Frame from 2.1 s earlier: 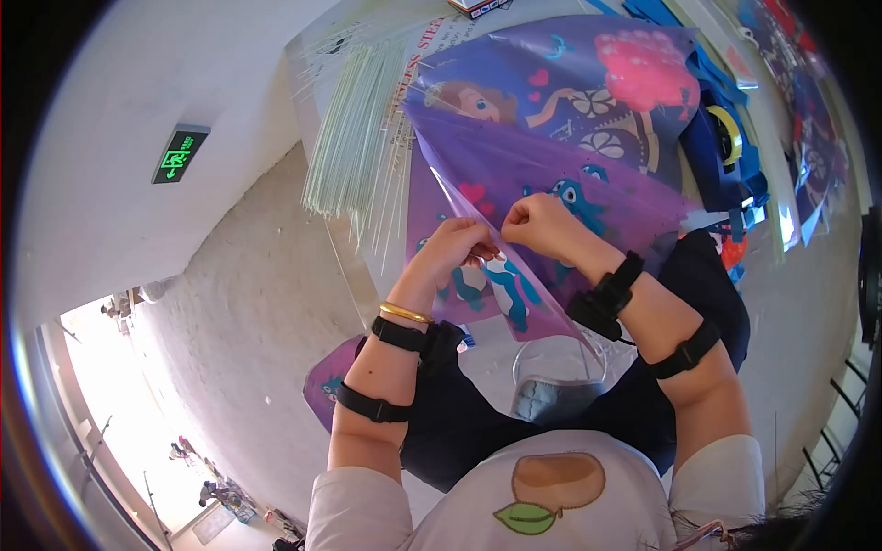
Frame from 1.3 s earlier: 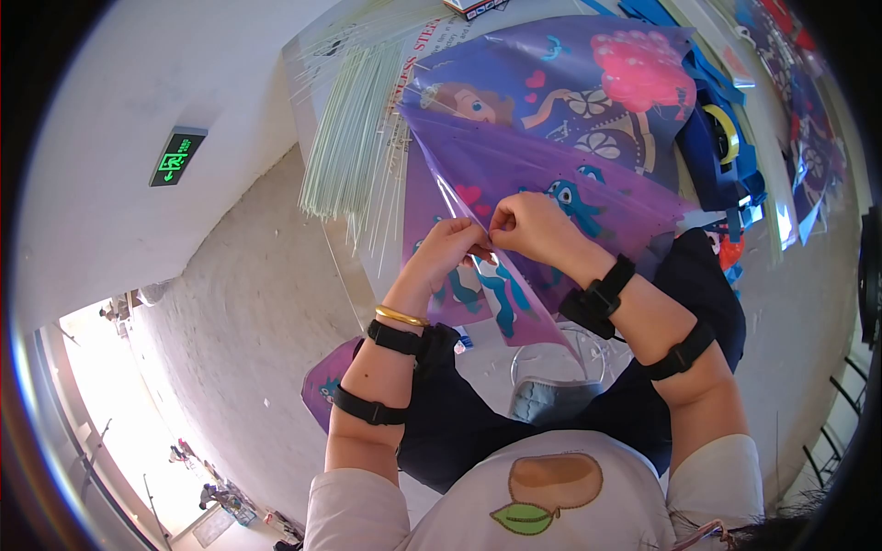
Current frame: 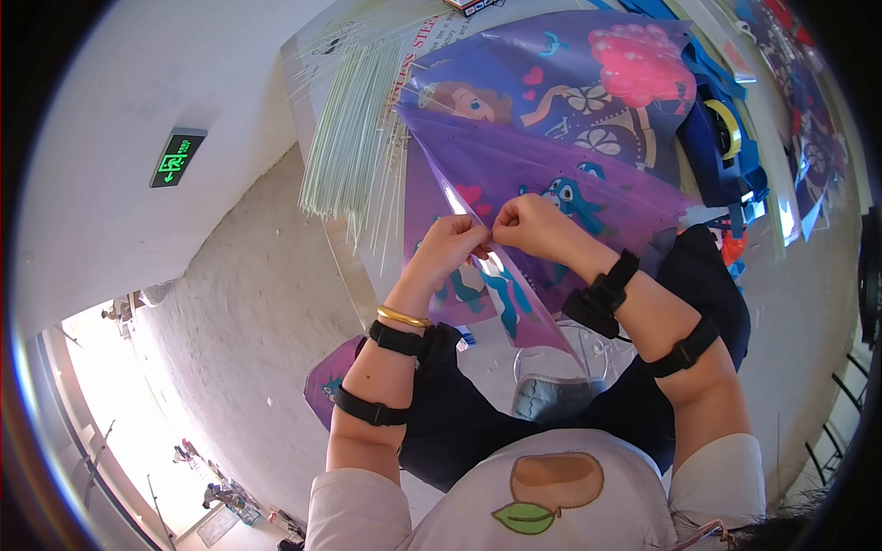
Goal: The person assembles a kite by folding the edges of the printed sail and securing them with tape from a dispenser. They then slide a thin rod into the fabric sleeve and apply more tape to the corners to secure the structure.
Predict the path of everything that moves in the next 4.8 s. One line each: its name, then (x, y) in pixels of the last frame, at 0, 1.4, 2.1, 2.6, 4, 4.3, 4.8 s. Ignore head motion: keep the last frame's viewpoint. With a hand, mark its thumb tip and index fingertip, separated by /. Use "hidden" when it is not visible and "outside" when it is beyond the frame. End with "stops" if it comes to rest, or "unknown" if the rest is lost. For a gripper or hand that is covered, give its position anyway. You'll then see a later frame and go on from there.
purple printed kite sail: (524, 218) (523, 216) (521, 216) (521, 216) (509, 232) (509, 229) (496, 233)
left hand: (484, 231)/(489, 241) (474, 227)/(484, 239) (479, 230)/(488, 242) (483, 228)/(490, 245) (413, 260)/(421, 263) (420, 273)/(426, 278) (434, 297)/(416, 291)
right hand: (497, 236)/(502, 234) (493, 235)/(499, 231) (496, 242)/(504, 238) (500, 235)/(514, 231) (521, 250)/(527, 246) (527, 257)/(530, 256) (526, 273)/(527, 271)

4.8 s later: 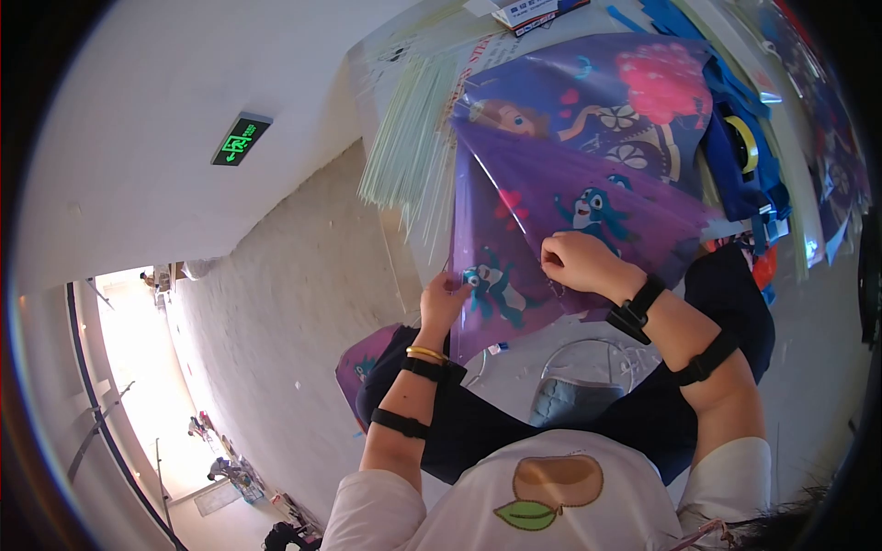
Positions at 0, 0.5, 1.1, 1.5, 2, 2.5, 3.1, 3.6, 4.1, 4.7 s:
purple printed kite sail: (531, 231) (525, 226) (513, 217) (512, 215) (512, 216) (513, 219) (512, 213) (511, 216) (512, 216) (518, 210)
thin white rod: hidden hidden (449, 232) (450, 230) (441, 242) (437, 240) (431, 243) (429, 251) (430, 250) (432, 237)
left hand: (470, 286)/(455, 281) (451, 276)/(441, 270) (443, 227)/(442, 228) (441, 226)/(440, 224) (482, 296)/(452, 264) (484, 291)/(449, 263) (475, 284)/(444, 260) (480, 292)/(443, 268) (470, 280)/(433, 259) (477, 288)/(437, 265)
right hand: (552, 266)/(554, 265) (551, 279)/(532, 273) (488, 227)/(483, 227) (477, 227)/(461, 224) (471, 233)/(450, 227) (471, 211)/(447, 209) (460, 238)/(441, 236) (448, 244)/(434, 244) (454, 244)/(436, 244) (478, 207)/(448, 197)

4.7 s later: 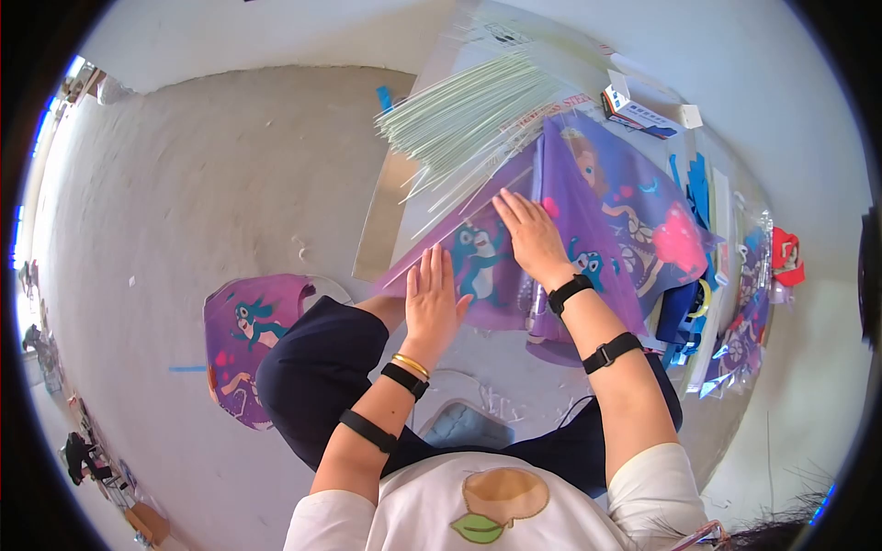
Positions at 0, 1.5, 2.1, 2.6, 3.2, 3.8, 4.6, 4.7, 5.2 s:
thin white rod: (462, 223) (449, 210) stops
left hand: (467, 295)/(444, 252) (461, 295)/(433, 254) (496, 344)/(486, 302) (505, 388)/(498, 348) unknown
right hand: (519, 226)/(499, 198) (644, 368)/(649, 345) (695, 353)/(694, 348) (696, 346)/(690, 347) (694, 350)/(687, 355) (692, 360)/(681, 357) (680, 353)/(675, 351) (681, 350)/(678, 349) (691, 349)/(690, 350)

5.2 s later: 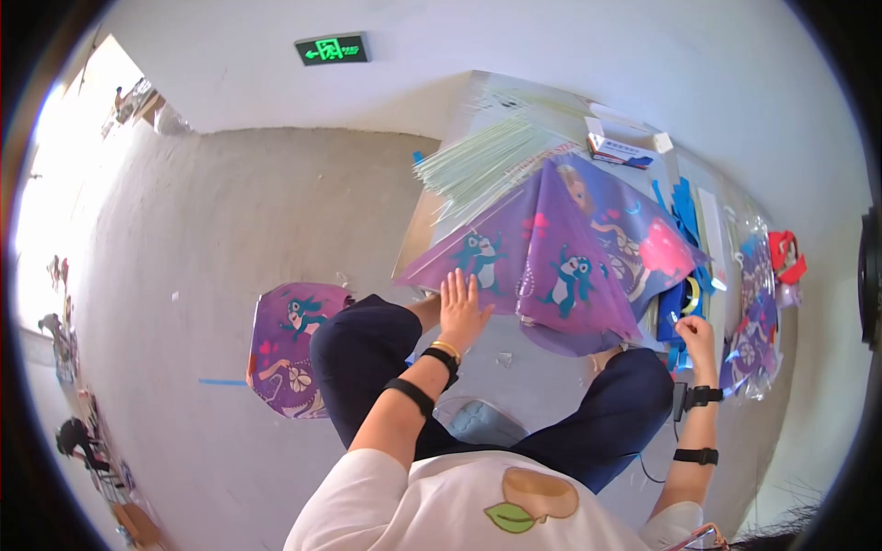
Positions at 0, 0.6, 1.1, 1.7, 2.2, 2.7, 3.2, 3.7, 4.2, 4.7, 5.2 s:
piece of clear tape: (674, 318) (421, 259) (413, 267) (415, 269) (414, 269) (413, 271) (406, 269) hidden hidden hidden hidden
left hand: (491, 307)/(471, 275) (483, 308)/(465, 276) (483, 312)/(466, 279) (478, 306)/(454, 277) (444, 296)/(417, 283) (442, 309)/(418, 288) (440, 304)/(420, 289) (439, 310)/(418, 293) (437, 315)/(416, 291) (448, 291)/(428, 270) (494, 349)/(491, 325)
right hand: (678, 325)/(678, 327) (423, 261)/(426, 260) (417, 265)/(416, 265) (419, 262)/(418, 265) (416, 265)/(418, 265) (416, 262)/(419, 261) (425, 276)/(413, 267) (426, 280)/(410, 271) (427, 277)/(413, 268) (661, 316)/(659, 305) (693, 338)/(694, 331)

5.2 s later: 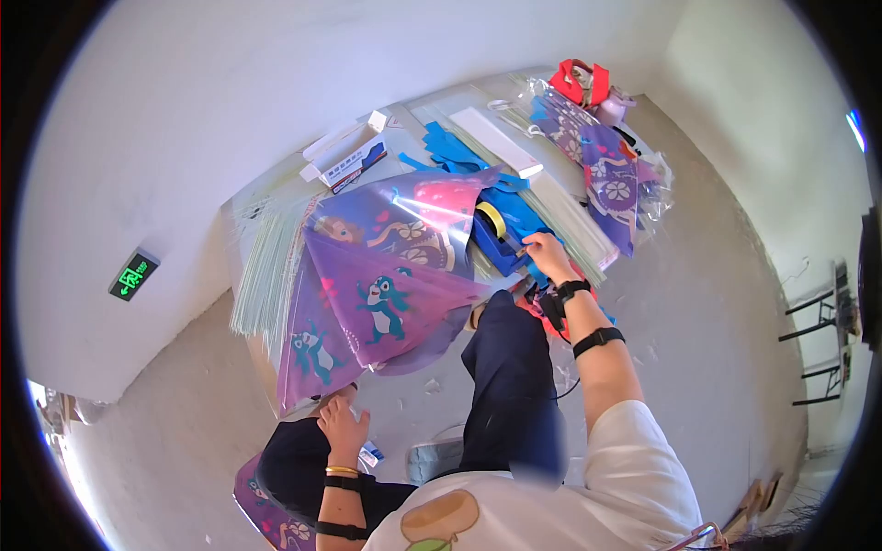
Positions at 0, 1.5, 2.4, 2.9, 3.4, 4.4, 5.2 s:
left hand: (365, 414)/(345, 400) (396, 424)/(375, 408) unknown
right hand: (527, 246)/(524, 239) (527, 260)/(522, 263) (532, 267)/(529, 266) (536, 266)/(530, 268) (539, 258)/(532, 260) stops

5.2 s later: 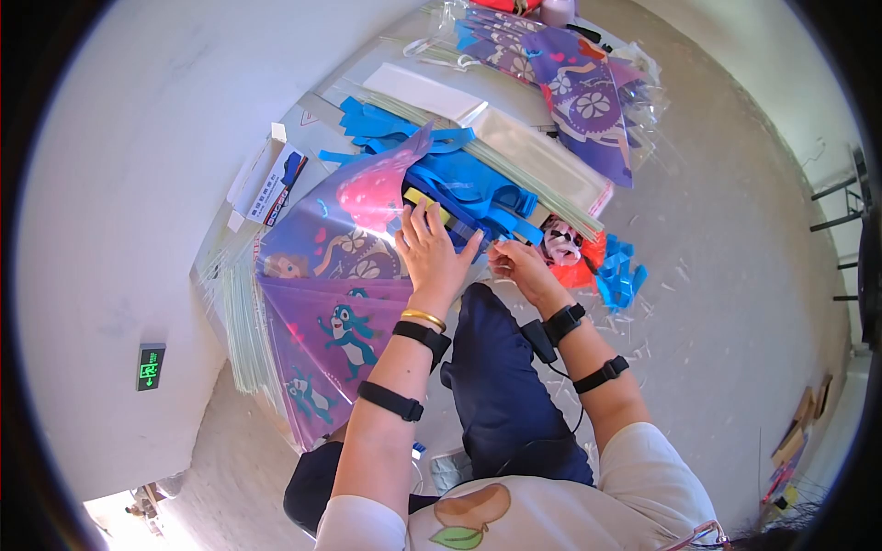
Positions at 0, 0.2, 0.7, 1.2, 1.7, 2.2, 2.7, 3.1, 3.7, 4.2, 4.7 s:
piece of clear tape: hidden hidden hidden hidden (476, 239) (503, 244) (503, 232) (474, 252) (282, 419) (286, 412) (286, 411)
left hand: (468, 231)/(433, 204) (450, 241)/(423, 213) (434, 343)/(412, 316) (426, 368)/(402, 342) (425, 367)/(403, 344) unknown
right hand: (499, 242)/(492, 251) (491, 248)/(493, 254) (485, 235)/(479, 216) (472, 230)/(475, 207) (479, 238)/(487, 216) (503, 244)/(515, 225) (494, 244)/(507, 220) (468, 257)/(469, 237) (283, 413)/(283, 417) (287, 407)/(287, 411) (287, 407)/(289, 410)

